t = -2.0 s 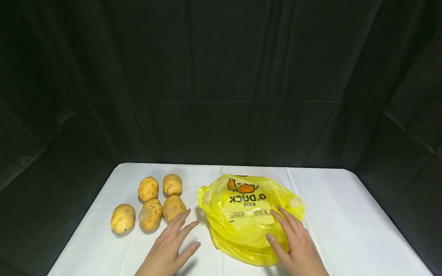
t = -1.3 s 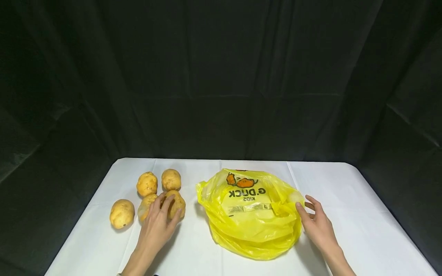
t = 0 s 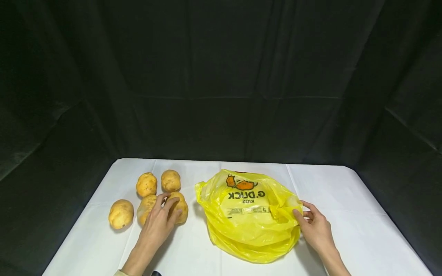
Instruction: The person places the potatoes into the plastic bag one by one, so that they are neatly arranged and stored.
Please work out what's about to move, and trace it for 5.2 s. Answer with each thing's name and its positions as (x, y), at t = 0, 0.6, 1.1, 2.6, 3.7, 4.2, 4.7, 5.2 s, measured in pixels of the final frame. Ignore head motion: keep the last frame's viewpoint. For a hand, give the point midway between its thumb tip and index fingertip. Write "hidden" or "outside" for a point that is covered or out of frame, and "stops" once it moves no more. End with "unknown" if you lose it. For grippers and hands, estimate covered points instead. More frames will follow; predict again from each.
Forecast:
yellow-brown potato: (177, 208) (177, 209) (179, 209) (222, 205) (245, 199) (249, 199) (250, 197) (251, 195)
left hand: (190, 202) (188, 199) (190, 200) (228, 194) (251, 189) (254, 188) (254, 186) (255, 183)

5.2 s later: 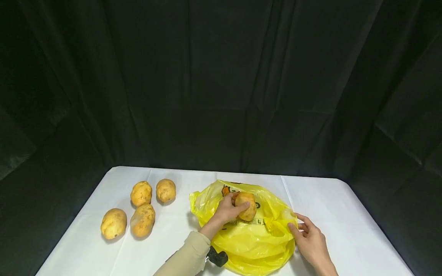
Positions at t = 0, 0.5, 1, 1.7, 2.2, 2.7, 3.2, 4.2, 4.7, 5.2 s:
left hand: (250, 194) (251, 193) (252, 193) (249, 191) (248, 195) (239, 195) (217, 194) (166, 202) (154, 207) (155, 210)

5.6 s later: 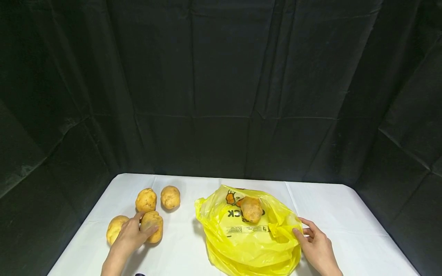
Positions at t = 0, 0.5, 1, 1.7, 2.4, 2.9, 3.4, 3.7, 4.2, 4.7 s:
yellow-brown potato: (151, 228) (153, 227) (159, 220) (180, 215) (201, 211) (208, 208) (218, 210) (223, 211) (226, 211) (228, 212)
left hand: (162, 214) (165, 213) (169, 209) (189, 204) (209, 200) (214, 197) (224, 198) (229, 199) (233, 200) (234, 202)

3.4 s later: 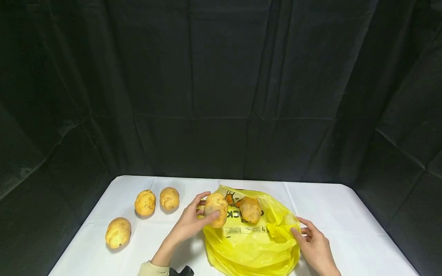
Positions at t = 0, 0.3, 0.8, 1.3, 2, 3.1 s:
yellow-brown potato: (216, 210) (221, 211) (224, 212) (226, 213) (229, 209) (231, 207)
left hand: (223, 198) (228, 200) (231, 201) (232, 202) (237, 198) (236, 196)

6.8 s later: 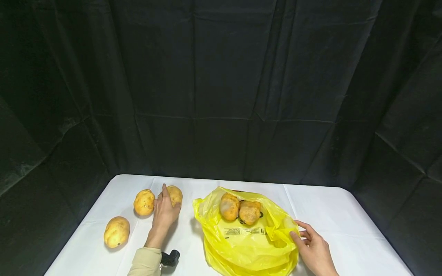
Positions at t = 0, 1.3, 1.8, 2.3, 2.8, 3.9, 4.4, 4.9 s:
yellow-brown potato: (173, 197) (177, 196) (184, 193) (197, 194) (208, 199) (239, 225) (247, 233) (255, 234)
left hand: (182, 191) (185, 189) (192, 187) (204, 187) (214, 191) (245, 214) (252, 222) (261, 225)

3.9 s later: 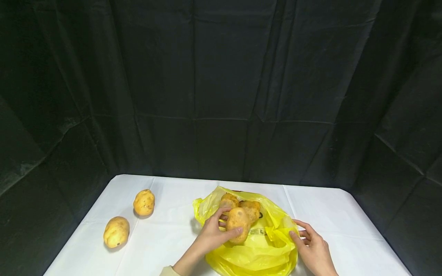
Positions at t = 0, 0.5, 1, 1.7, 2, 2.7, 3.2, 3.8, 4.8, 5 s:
yellow-brown potato: (238, 225) (246, 233) (254, 234) (259, 235) stops
left hand: (244, 215) (251, 223) (260, 225) (265, 226) (268, 226) (267, 225) (264, 224) (250, 221) (207, 202) (195, 197)

